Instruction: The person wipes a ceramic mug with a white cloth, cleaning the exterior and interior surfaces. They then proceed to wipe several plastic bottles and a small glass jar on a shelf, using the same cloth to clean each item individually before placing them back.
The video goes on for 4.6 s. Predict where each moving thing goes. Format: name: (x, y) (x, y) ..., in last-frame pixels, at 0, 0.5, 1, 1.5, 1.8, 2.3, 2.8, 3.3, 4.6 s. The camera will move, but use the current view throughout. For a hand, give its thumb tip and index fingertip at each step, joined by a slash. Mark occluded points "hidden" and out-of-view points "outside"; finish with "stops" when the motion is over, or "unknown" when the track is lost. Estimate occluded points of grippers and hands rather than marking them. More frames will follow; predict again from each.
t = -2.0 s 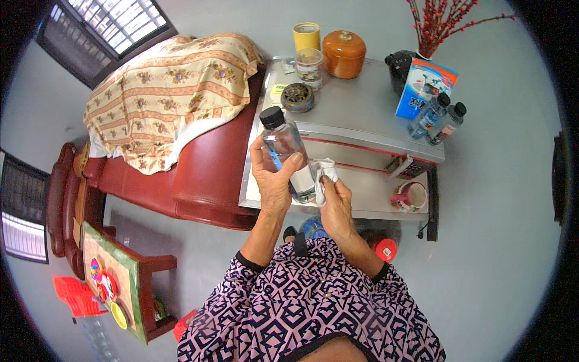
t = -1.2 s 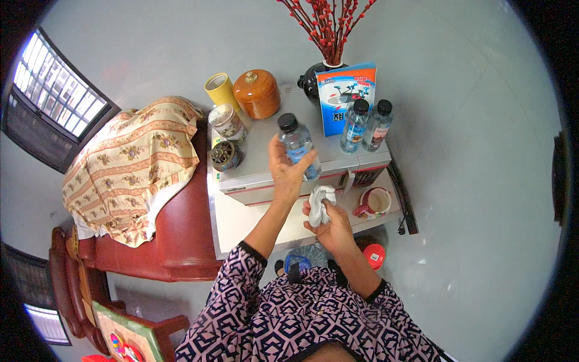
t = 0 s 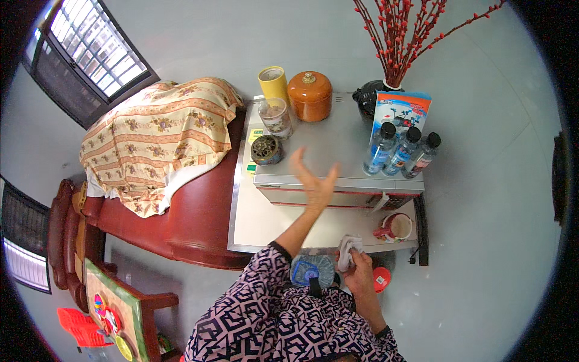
white cloth: (347, 251) (322, 253) (315, 189) (301, 219) (294, 229) (303, 214) (255, 249) (303, 216) (299, 240)
round incense burner with openwork metal lid: (267, 150) (270, 149) (273, 185) (274, 226) (273, 239) (279, 243) (269, 253) (282, 247) (282, 246)
left hand: (335, 166)/(300, 148) (285, 162)/(253, 141) (295, 202)/(259, 169) (276, 228)/(275, 210) (286, 249)/(273, 222) (295, 261)/(278, 226) (296, 262)/(282, 230) (301, 265)/(285, 229) (287, 255)/(286, 225)
right hand: (352, 251)/(347, 244) (325, 249)/(323, 243) (316, 197)/(321, 176) (298, 224)/(298, 204) (290, 235)/(289, 217) (307, 206)/(301, 192) (267, 248)/(253, 239) (304, 212)/(297, 199) (309, 247)/(295, 239)

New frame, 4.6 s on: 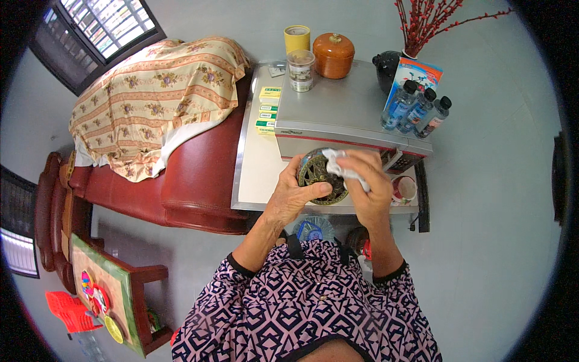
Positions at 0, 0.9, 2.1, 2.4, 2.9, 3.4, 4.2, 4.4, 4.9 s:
white cloth: (342, 167) (338, 163) (329, 179) (331, 169) (304, 185) (335, 158) (318, 172) (331, 166) (317, 173)
round incense burner with openwork metal lid: (322, 176) (311, 171) (309, 173) (308, 173) (308, 162) (308, 162) (312, 165) (312, 169) (326, 192)
left hand: (328, 185)/(321, 159) (301, 164)/(312, 152) (303, 162)/(310, 154) (306, 160)/(314, 156) (299, 156)/(304, 152) (298, 151)/(308, 144) (304, 157)/(311, 154) (311, 161)/(311, 154) (337, 198)/(329, 173)
right hand: (349, 178)/(340, 163) (341, 166)/(341, 148) (331, 190)/(329, 173) (332, 178)/(328, 155) (308, 197)/(303, 185) (339, 158)/(337, 149) (326, 180)/(329, 161) (334, 169)/(338, 151) (322, 169)/(315, 162)

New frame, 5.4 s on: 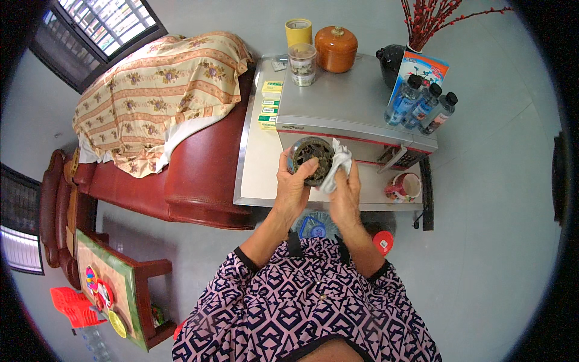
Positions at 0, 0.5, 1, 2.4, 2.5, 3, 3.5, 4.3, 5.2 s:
white cloth: (337, 164) (327, 152) (296, 163) (343, 181) (347, 188) (364, 204) (365, 208) (353, 212) (342, 142)
round incense burner with openwork metal lid: (311, 161) (305, 163) (298, 141) (355, 98) (361, 92) (378, 89) (372, 91) stops
small clear lidded plastic jar: (302, 58) (302, 58) (302, 58) (302, 58) (302, 58) (302, 58) (302, 58) (295, 58) (315, 132)
left hand: (316, 161)/(303, 148) (310, 165)/(304, 145) (283, 140)/(297, 135) (357, 98)/(337, 100) (367, 93)/(344, 95) (384, 90)/(361, 87) (376, 88)/(353, 94) (310, 71)/(281, 57) (320, 150)/(307, 116)
right hand: (341, 164)/(337, 154) (327, 156)/(327, 136) (301, 173)/(299, 157) (348, 184)/(344, 176) (353, 191)/(348, 184) (368, 205)/(366, 195) (368, 208)/(365, 198) (357, 211)/(353, 202) (345, 135)/(340, 119)

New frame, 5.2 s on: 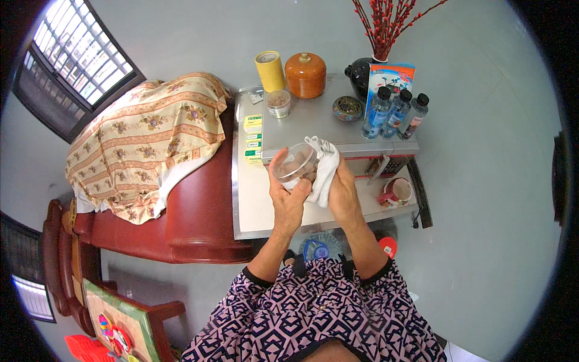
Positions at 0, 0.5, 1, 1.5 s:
white cloth: (323, 169) (316, 188) (341, 195) (317, 200)
small clear lidded plastic jar: (295, 167) (298, 179) (327, 197) (322, 190)
left hand: (303, 181)/(286, 151) (311, 187)/(293, 161) (347, 220)/(319, 170) (335, 209)/(310, 173)
right hand: (324, 162)/(318, 147) (321, 188)/(315, 167) (334, 167)/(328, 161) (327, 214)/(319, 191)

